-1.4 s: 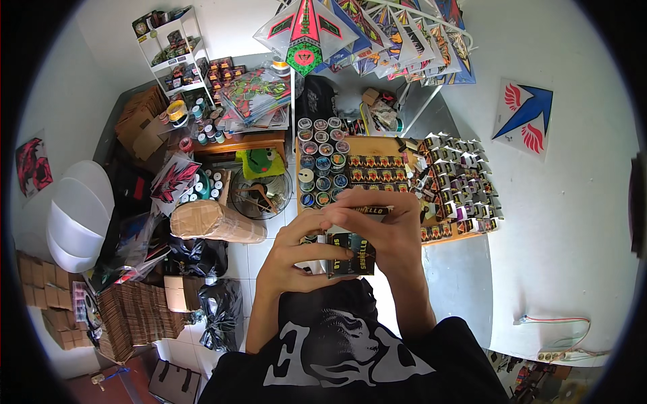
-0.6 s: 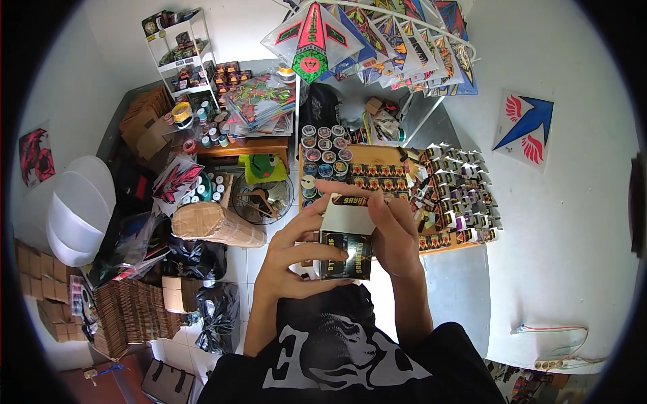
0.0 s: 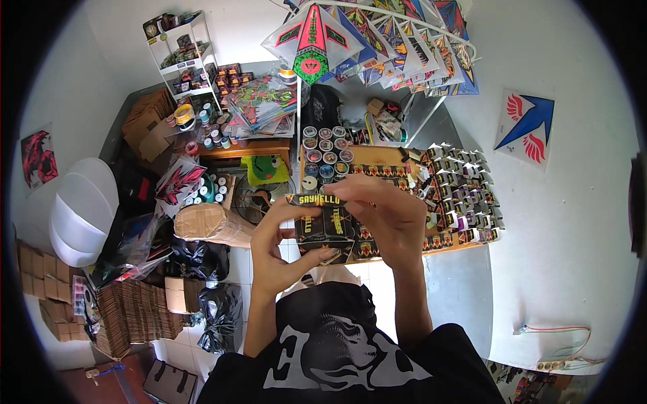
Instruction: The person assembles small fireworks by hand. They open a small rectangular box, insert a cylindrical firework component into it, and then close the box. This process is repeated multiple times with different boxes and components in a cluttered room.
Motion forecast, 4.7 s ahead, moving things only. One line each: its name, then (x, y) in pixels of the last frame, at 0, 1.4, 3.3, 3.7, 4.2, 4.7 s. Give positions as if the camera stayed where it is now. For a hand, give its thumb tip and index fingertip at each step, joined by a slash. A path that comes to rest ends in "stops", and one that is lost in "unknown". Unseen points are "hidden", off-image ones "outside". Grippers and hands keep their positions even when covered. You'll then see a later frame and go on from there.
black Sayhello box with red and yellow shield logo: (323, 230) (313, 229) (498, 277) (503, 248) (504, 235) (478, 243)
left hand: (332, 253)/(309, 208) (321, 253)/(270, 194) (506, 291)/(509, 254) (510, 262)/(511, 232) (509, 244)/(511, 216) (479, 250)/(480, 226)
right hand: (345, 208)/(336, 190) (326, 260)/(312, 231) (520, 290)/(517, 260) (519, 265)/(529, 235) (517, 248)/(527, 218) (487, 251)/(489, 225)

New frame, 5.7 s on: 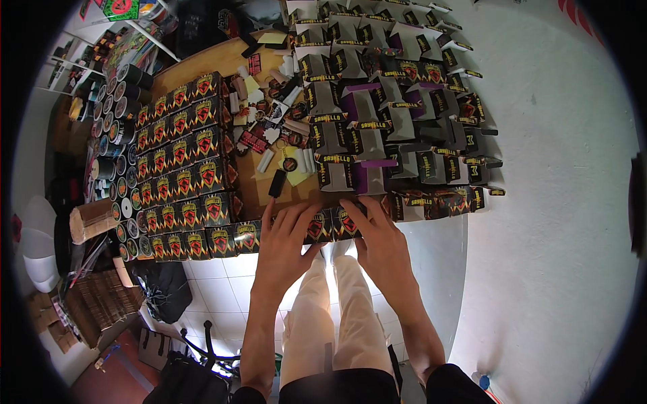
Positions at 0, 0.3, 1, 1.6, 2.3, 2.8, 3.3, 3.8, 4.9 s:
black Sayhello box with red and yellow shield logo: (346, 222) (347, 222) hidden hidden (349, 283) stops
black Sayhello box with white inner flaps: (408, 206) (408, 206) (408, 206) (417, 227) hidden outside outside outside outside
left hand: (321, 243)/(317, 206) (321, 241)/(317, 204) (376, 240)/(382, 220) (391, 257)/(390, 220) unknown
right hand: (360, 235)/(348, 201) (358, 238)/(344, 202) (402, 240)/(406, 223) (415, 256)/(414, 244) unknown

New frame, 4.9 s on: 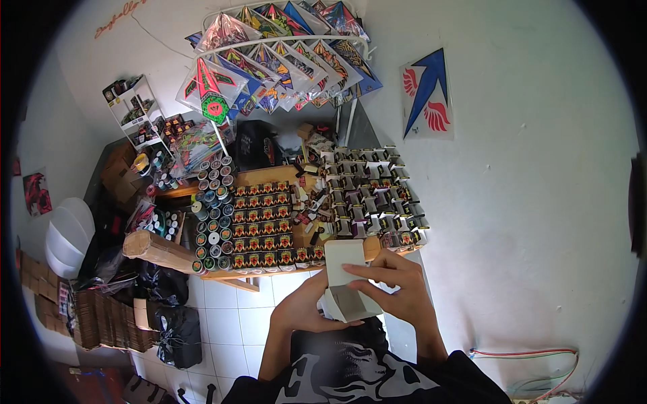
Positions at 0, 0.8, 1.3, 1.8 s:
black Sayhello box with white inner flaps: (348, 290) (345, 287) (355, 300) (360, 300)
left hand: (352, 326)/(355, 271) (369, 311)/(347, 241) (363, 323)/(361, 260) (366, 325)/(369, 267)
right hand: (352, 289)/(346, 262) (362, 271)/(367, 269) (363, 277)/(372, 279) (370, 282)/(373, 275)

